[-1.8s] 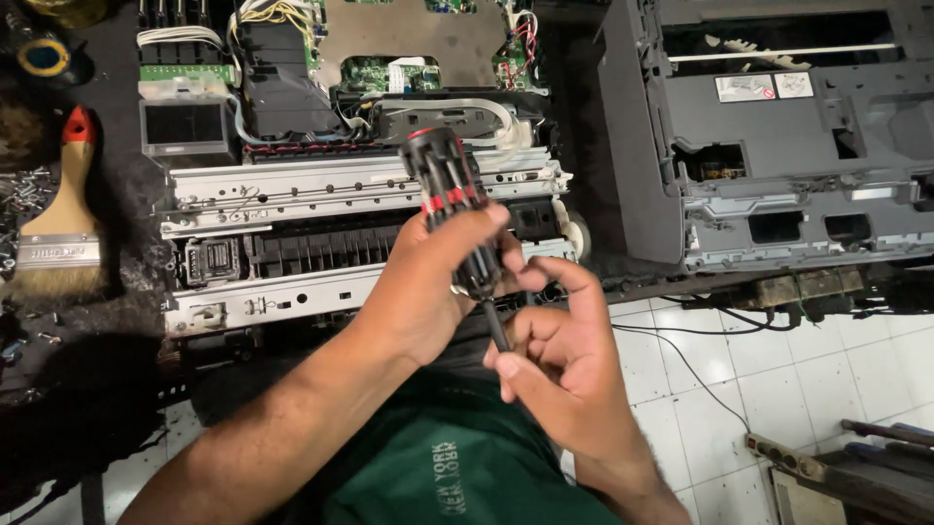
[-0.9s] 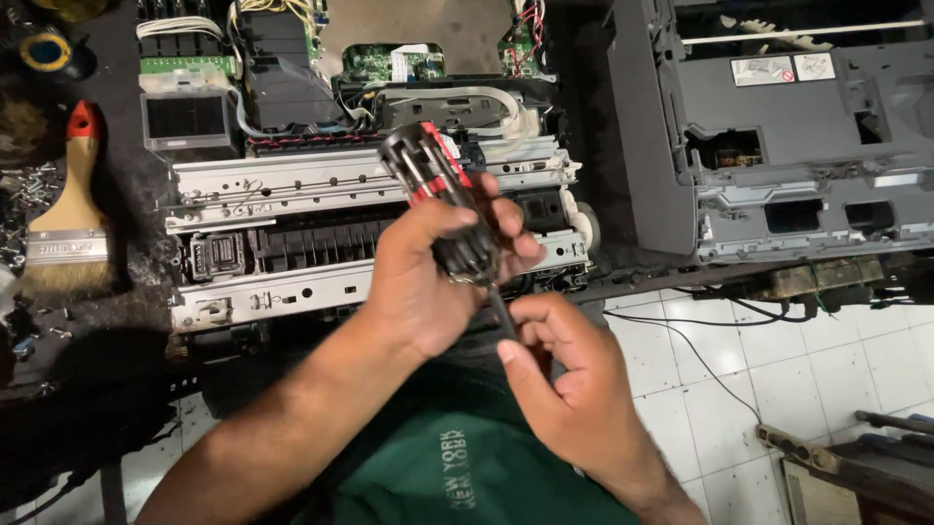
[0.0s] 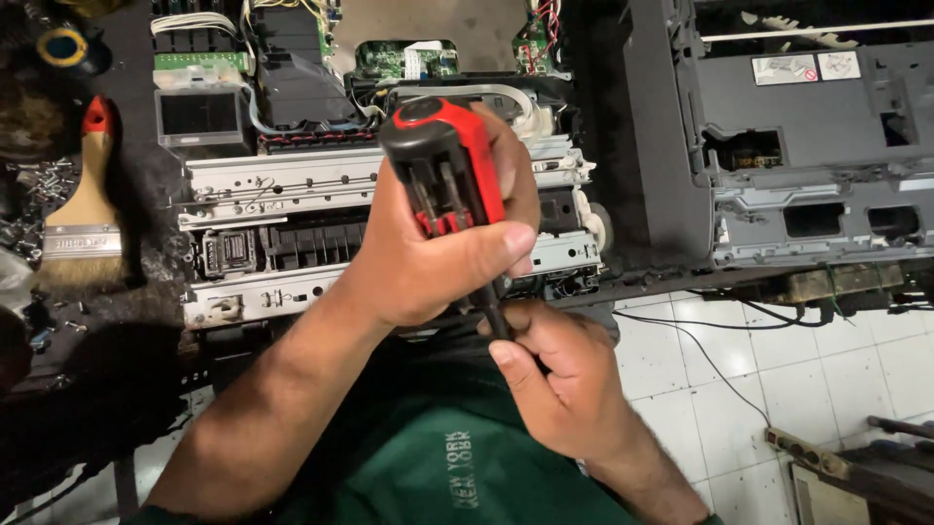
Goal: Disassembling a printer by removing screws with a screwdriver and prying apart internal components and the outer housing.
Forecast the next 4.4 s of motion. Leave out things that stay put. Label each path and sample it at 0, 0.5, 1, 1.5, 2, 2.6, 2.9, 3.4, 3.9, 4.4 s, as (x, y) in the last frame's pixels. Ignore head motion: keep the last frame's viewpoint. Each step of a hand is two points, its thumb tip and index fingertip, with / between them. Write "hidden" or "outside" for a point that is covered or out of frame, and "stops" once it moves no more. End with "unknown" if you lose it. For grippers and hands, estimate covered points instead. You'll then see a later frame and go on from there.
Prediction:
red and black multi-bit screwdriver: (450, 197) (424, 222) (409, 236) (354, 241) (371, 222) (439, 215) (453, 196) (456, 199) (444, 227) hidden
left hand: (542, 227)/(507, 190) (500, 265)/(513, 191) (438, 203)/(413, 114) (317, 216)/(314, 161) (317, 182)/(354, 127) (427, 109)/(458, 123) (419, 120)/(469, 91) (494, 228)/(489, 103) (506, 225)/(500, 191) (299, 360)/(335, 371)
right hand: (498, 341)/(488, 331) (513, 352)/(503, 352) (517, 328)/(517, 313) (482, 305)/(467, 321) (482, 357)/(451, 307) (494, 335)/(480, 245) (509, 314)/(478, 253) (504, 309)/(485, 240) (484, 331)/(478, 250) (633, 332)/(627, 307)

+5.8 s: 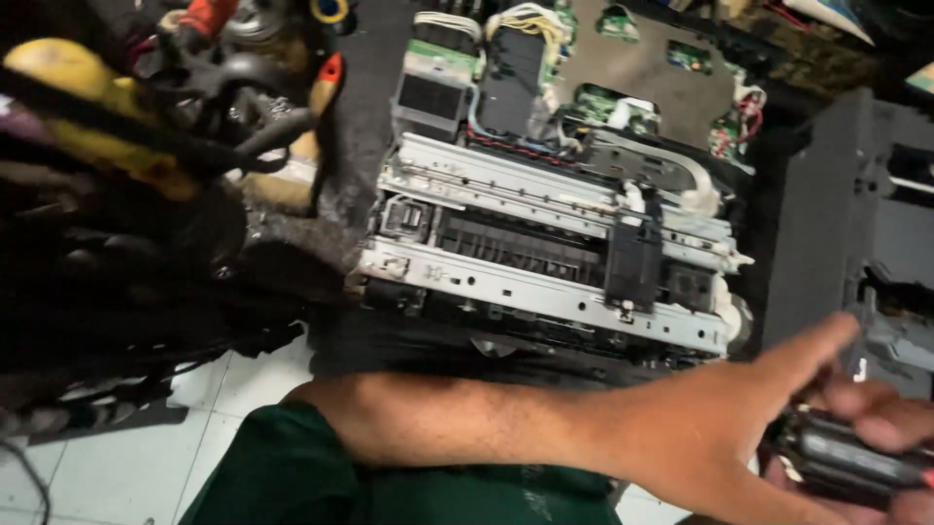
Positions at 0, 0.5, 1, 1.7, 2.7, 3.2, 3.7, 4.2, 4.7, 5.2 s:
red and black multi-bit screwdriver: (854, 459) (822, 445) (815, 501) (785, 468) (745, 393) (723, 448) (752, 445) (731, 449) (683, 434) hidden
open printer chassis with circuit board: (569, 160) (569, 160) (569, 160) (569, 160) (501, 176) (494, 176) (489, 176) (538, 210) (542, 202) (530, 199)
left hand: (807, 496)/(868, 339) (687, 466)/(705, 438) (523, 479)/(550, 443) (342, 349)/(310, 288) (328, 388)/(354, 357) unknown

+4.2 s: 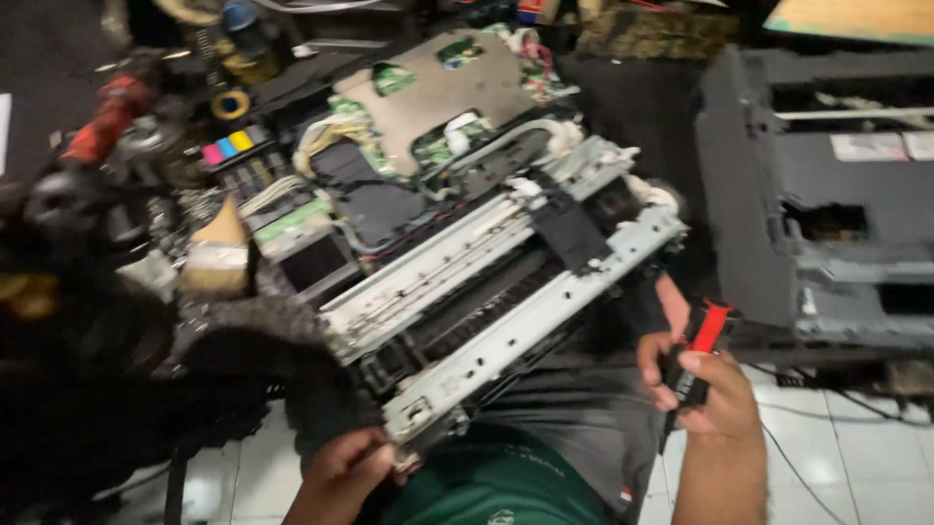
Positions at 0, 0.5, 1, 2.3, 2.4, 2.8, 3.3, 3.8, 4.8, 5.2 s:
red and black multi-bit screwdriver: (693, 357) (645, 362) hidden (673, 399) (678, 428) (697, 455) (698, 461) (698, 381) (685, 394) (652, 355)
open printer chassis with circuit board: (445, 219) (437, 213) (420, 214) (447, 249) (443, 252) (442, 258) (439, 257) (421, 260) (445, 240) (396, 235)
left hand: (391, 447)/(401, 463) (455, 441)/(444, 453) (224, 278)/(165, 247) (245, 399)/(247, 358) (242, 388)/(252, 336) (284, 414)/(306, 391) (265, 347)/(269, 306) (321, 386)/(299, 346) (286, 298)/(317, 272) (245, 413)/(260, 384)
right hand: (685, 355)/(655, 278) (630, 379)/(596, 295) unknown

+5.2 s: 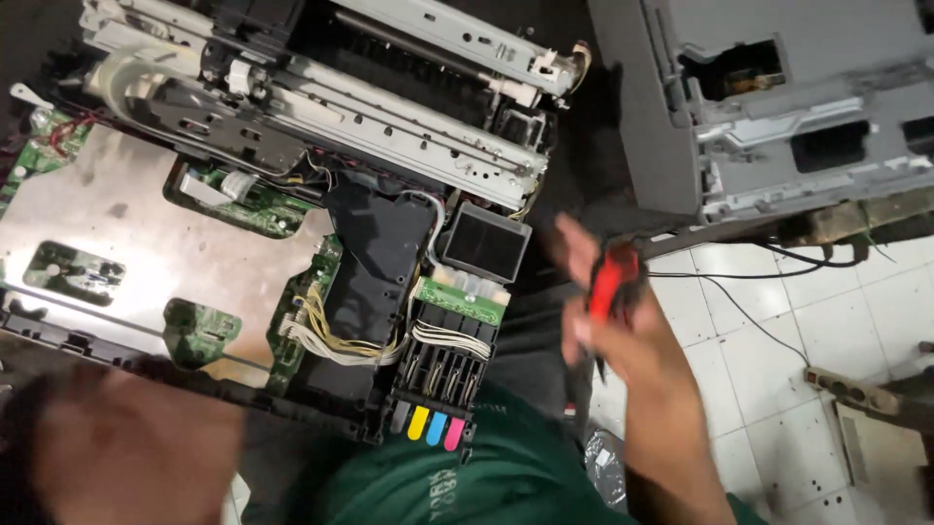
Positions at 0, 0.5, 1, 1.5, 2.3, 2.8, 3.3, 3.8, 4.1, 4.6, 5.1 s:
red and black multi-bit screwdriver: (610, 292) (544, 339) (618, 235) (609, 238) (618, 284) (612, 270) (611, 272) (671, 329) (436, 489) (144, 362) (258, 273)
yellow and white wire bundle: (333, 335) (333, 335) (333, 335) (333, 335) (333, 335) (333, 335) (333, 335) (333, 335) (333, 335) (381, 225) (386, 229)
left hand: (139, 420)/(149, 386) (49, 306)/(85, 265) (162, 395)/(148, 319) (188, 417)/(177, 401) (182, 406)/(47, 406) (184, 415)/(96, 381) (137, 429)/(91, 389) (326, 427)/(318, 430) (433, 504)/(451, 382) (230, 406)/(220, 363) (280, 324)/(248, 266)
right hand: (578, 328)/(563, 233) (544, 366)/(518, 345) (614, 265)/(577, 250) (612, 258)/(570, 227) (581, 301)/(592, 233) (578, 283)/(585, 219) (575, 281)/(585, 221) (657, 358)/(621, 304) outside/(338, 471) (371, 236)/(364, 209) (377, 214)/(379, 216)

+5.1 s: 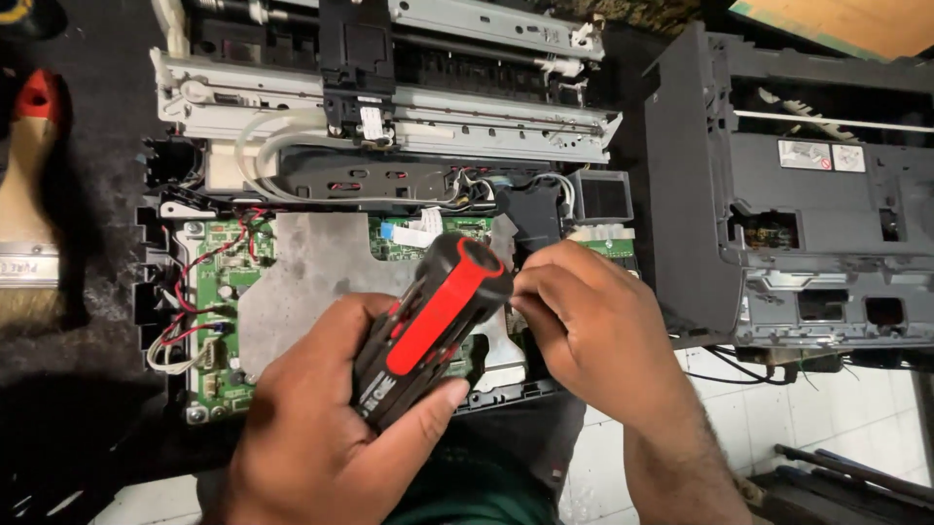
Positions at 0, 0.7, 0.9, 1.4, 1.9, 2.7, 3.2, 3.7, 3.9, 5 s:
red and black multi-bit screwdriver: (428, 332) (433, 317) (433, 316) (438, 318) (446, 324) stops
yellow and white wire bundle: (523, 306) (517, 311) (532, 310) (524, 307) (527, 310) hidden hidden (542, 311) stops
left hand: (449, 391)/(413, 322) (451, 377)/(409, 315) (450, 375)/(409, 317) (449, 379)/(414, 301) (457, 386)/(416, 283) (456, 388)/(413, 273) (458, 385)/(414, 278) (455, 384)/(417, 277) (454, 386)/(416, 288) (455, 382)/(419, 284)
right hand: (522, 293)/(526, 296) (530, 293)/(522, 294) (560, 282)/(545, 275) (536, 286)/(530, 276) (543, 280)/(536, 290) (535, 288)/(524, 296) (544, 292)/(523, 292) (536, 306)/(528, 302) (538, 301)/(531, 302) (531, 319)/(530, 312)

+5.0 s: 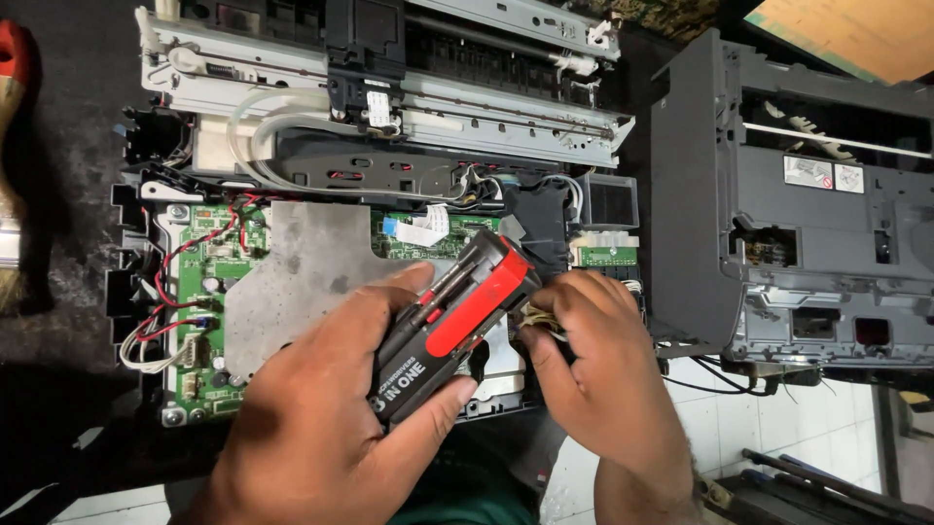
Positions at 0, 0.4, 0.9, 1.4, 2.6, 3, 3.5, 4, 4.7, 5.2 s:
red and black multi-bit screwdriver: (450, 328) (447, 325) (450, 326) (448, 327) (439, 322) (429, 314) (460, 365) (734, 466) (700, 349) (652, 345)
yellow and white wire bundle: (540, 318) (554, 310) (542, 324) (537, 319) (614, 355) (609, 350) (545, 332) stops
left hand: (457, 392)/(422, 286) (457, 391)/(420, 288) (457, 392)/(421, 283) (456, 391)/(420, 289) (457, 384)/(420, 305) (456, 381)/(426, 314) (515, 448)/(473, 376) (722, 522)/(705, 457) (418, 515)/(431, 460) (402, 498)/(430, 441)
right hand: (535, 326)/(533, 318) (556, 315)/(543, 310) (530, 337)/(532, 327) (532, 321)/(518, 325) (629, 380)/(612, 377) (613, 360)/(609, 340) (666, 423)/(695, 376) (681, 518)/(693, 415) (673, 379)/(714, 350) (636, 378)/(668, 352)

